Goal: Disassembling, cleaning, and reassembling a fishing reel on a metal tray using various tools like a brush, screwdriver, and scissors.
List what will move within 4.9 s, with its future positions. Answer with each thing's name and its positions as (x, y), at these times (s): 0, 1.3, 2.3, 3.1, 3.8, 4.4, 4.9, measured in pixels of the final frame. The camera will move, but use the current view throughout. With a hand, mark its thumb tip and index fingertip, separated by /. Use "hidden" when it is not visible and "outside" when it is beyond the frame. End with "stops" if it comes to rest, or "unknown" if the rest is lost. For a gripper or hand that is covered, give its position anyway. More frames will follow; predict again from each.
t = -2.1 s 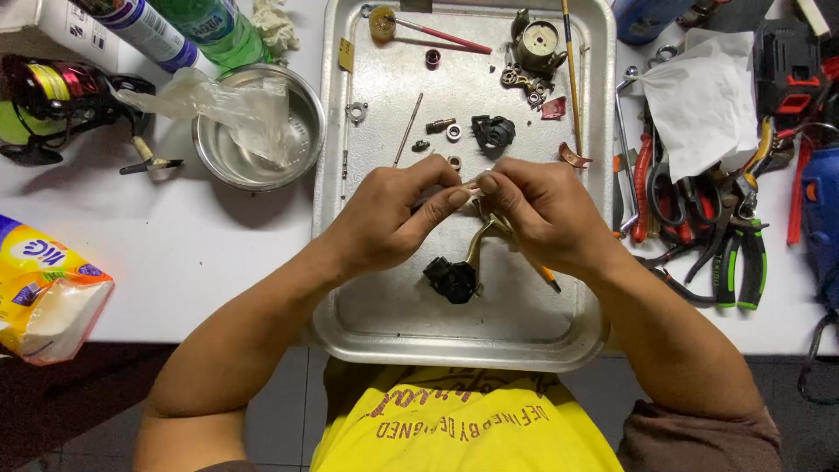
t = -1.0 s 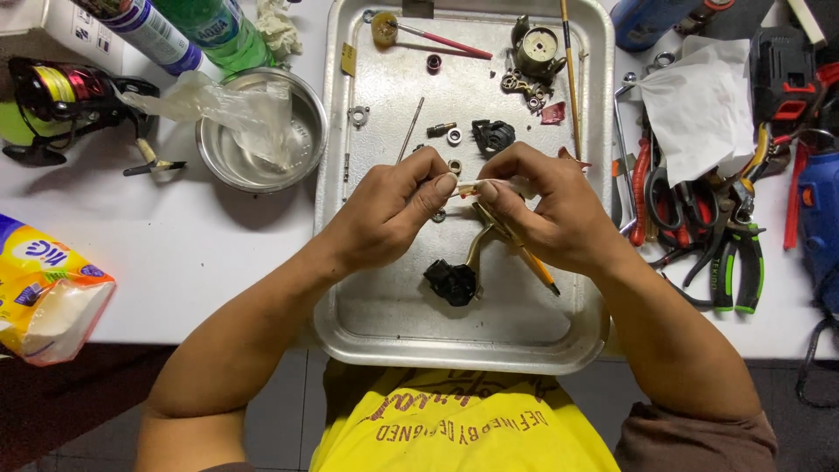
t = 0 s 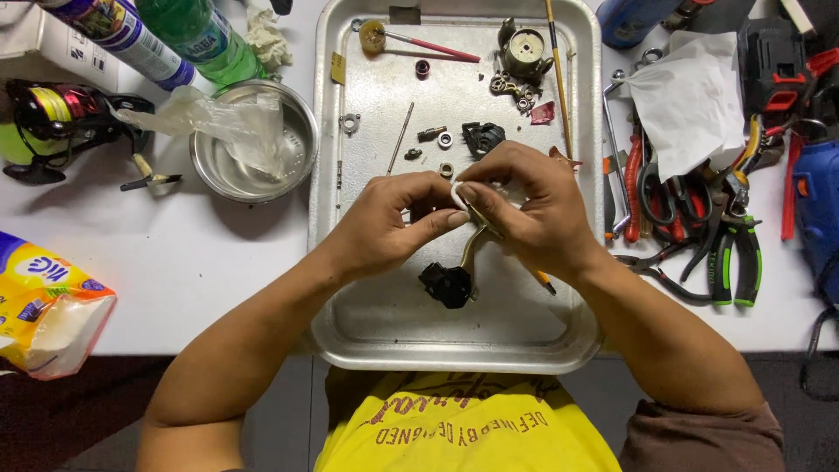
twisted piece of white tissue: (460, 195) (477, 194) (470, 197) (456, 197) stops
left hand: (464, 209)/(463, 210) (458, 210)/(452, 200) (441, 198)/(452, 192) (455, 209)/(454, 215) (447, 198)/(436, 231) (446, 200)/(438, 223) (449, 198)/(449, 216)
right hand: (464, 184)/(459, 180) (467, 200)/(455, 168) (465, 208)/(458, 172) (456, 205)/(445, 203) (458, 205)/(447, 208) (450, 204)/(445, 206) (459, 199)/(450, 201)

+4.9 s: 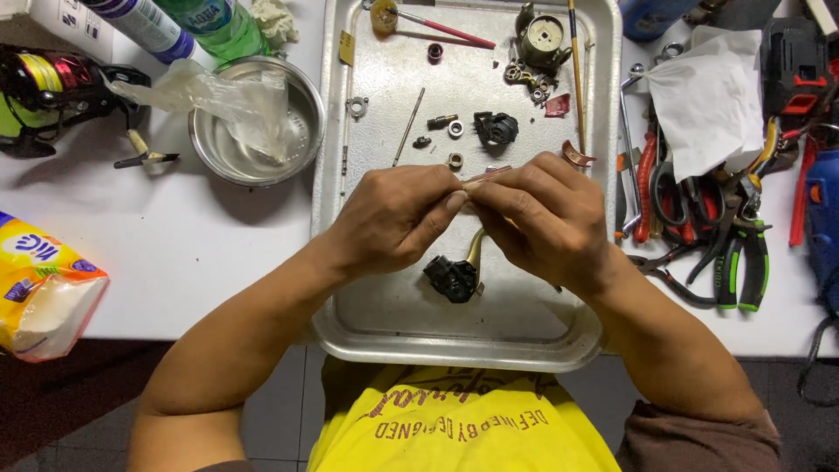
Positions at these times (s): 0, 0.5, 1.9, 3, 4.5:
black and gold fishing reel body: (458, 271) (458, 271) (477, 192) (450, 186) (453, 189)
twisted piece of white tissue: (467, 187) (472, 221) (527, 152) (484, 166) hidden
left hand: (462, 190)/(460, 209) (449, 169)/(434, 185) (475, 233)/(501, 166) (484, 236)/(472, 134) (485, 231)/(470, 120)
right hand: (473, 191)/(464, 193) (495, 224)/(488, 213) (540, 154)/(535, 147) (487, 166)/(489, 164) (486, 176)/(487, 163)

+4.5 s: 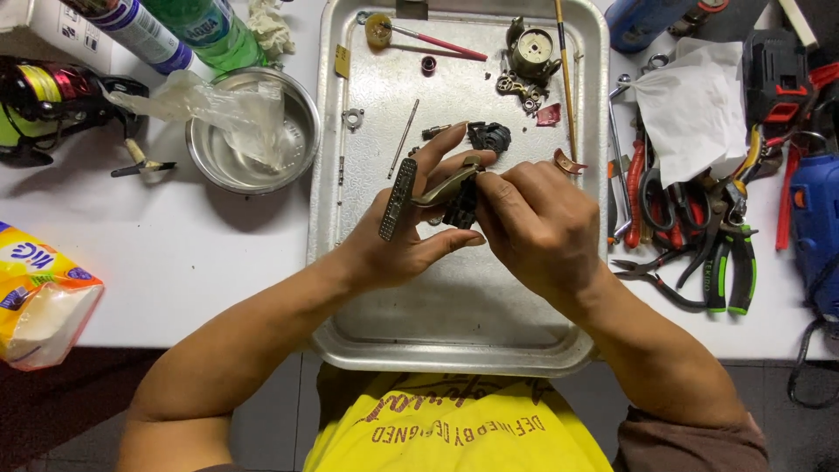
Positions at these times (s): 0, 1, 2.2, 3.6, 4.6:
twisted piece of white tissue: hidden (480, 173) (487, 212) (463, 229) hidden
left hand: (478, 238)/(462, 129) (477, 235)/(447, 123) (436, 228)/(472, 133) (442, 229)/(489, 159) (455, 259)/(492, 166)
right hand: (478, 184)/(479, 171) (490, 180)/(487, 173) (501, 220)/(500, 207) (480, 238)/(469, 227) (481, 227)/(474, 211)

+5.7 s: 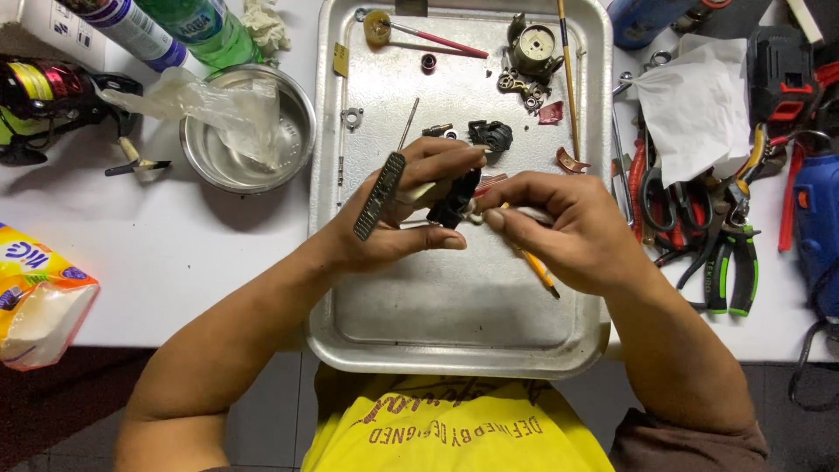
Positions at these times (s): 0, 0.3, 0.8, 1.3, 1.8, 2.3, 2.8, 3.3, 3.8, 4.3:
black and gold fishing reel body: (439, 197) (451, 190) (457, 213) (446, 191) (445, 191) (444, 195) (447, 195) (452, 188) (446, 177) (450, 179)
twisted piece of white tissue: (477, 216) (519, 188) (512, 217) (472, 223) (487, 200) (486, 204) (485, 209) (484, 213) (472, 195) (505, 190)
left hand: (461, 247)/(478, 155) (449, 240)/(464, 120) (439, 260)/(477, 146) (453, 245)/(469, 157) (460, 242)/(465, 135) (468, 244)/(471, 135) (467, 253)/(467, 133) (458, 238)/(458, 117) (467, 230)/(450, 119) (454, 230)/(451, 146)
right hand: (487, 219)/(476, 212) (537, 192)/(527, 181) (535, 220)/(522, 210) (484, 228)/(479, 217) (503, 203)/(497, 191) (481, 209)/(478, 190) (483, 216)/(479, 201) (498, 219)/(492, 211) (477, 202)/(477, 190) (519, 189)/(508, 189)

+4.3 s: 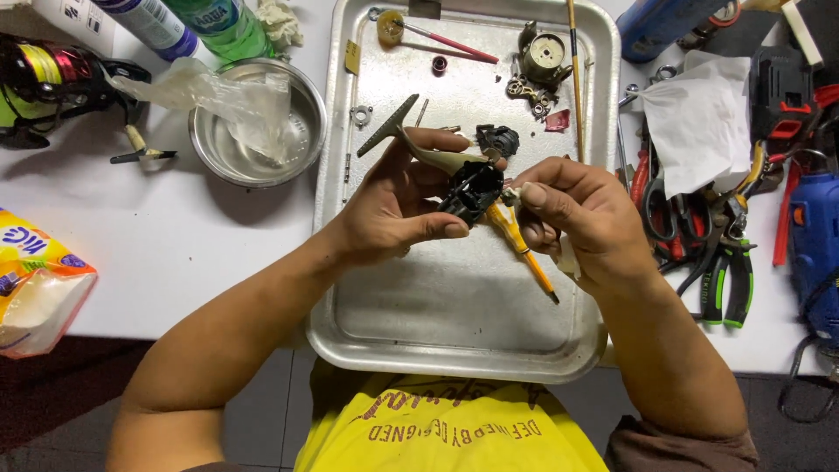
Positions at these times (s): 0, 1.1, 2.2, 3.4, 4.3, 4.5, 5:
black and gold fishing reel body: (461, 181) (470, 189) (468, 199) (468, 192) (471, 197) (467, 190) (471, 189)
twisted piece of white tissue: (514, 194) (472, 223) (473, 228) hidden hidden hidden hidden
left hand: (464, 232)/(464, 148) (456, 221)/(480, 150) (460, 213)/(486, 154) (471, 233)/(491, 156) (477, 248)/(498, 157) (476, 237)/(489, 145) (481, 236)/(496, 155)
right hand: (529, 193)/(516, 193) (482, 213)/(476, 208) (483, 234)/(484, 228) (470, 230)/(472, 230) (480, 221)/(485, 222) (489, 208)/(490, 212) (482, 221)/(478, 221)

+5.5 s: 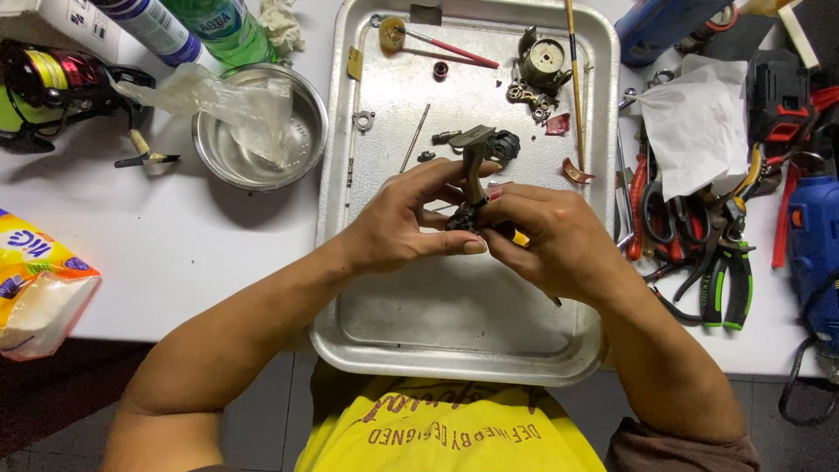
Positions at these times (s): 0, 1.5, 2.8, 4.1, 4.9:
left hand: (481, 244)/(493, 160) (479, 251)/(481, 171) (466, 221)/(475, 136) (445, 193)/(482, 151) (451, 200)/(481, 136)
right hand: (481, 229)/(478, 225) (480, 208)/(471, 200) (482, 205)/(479, 208) (488, 216)/(478, 219) (488, 217)/(483, 215)

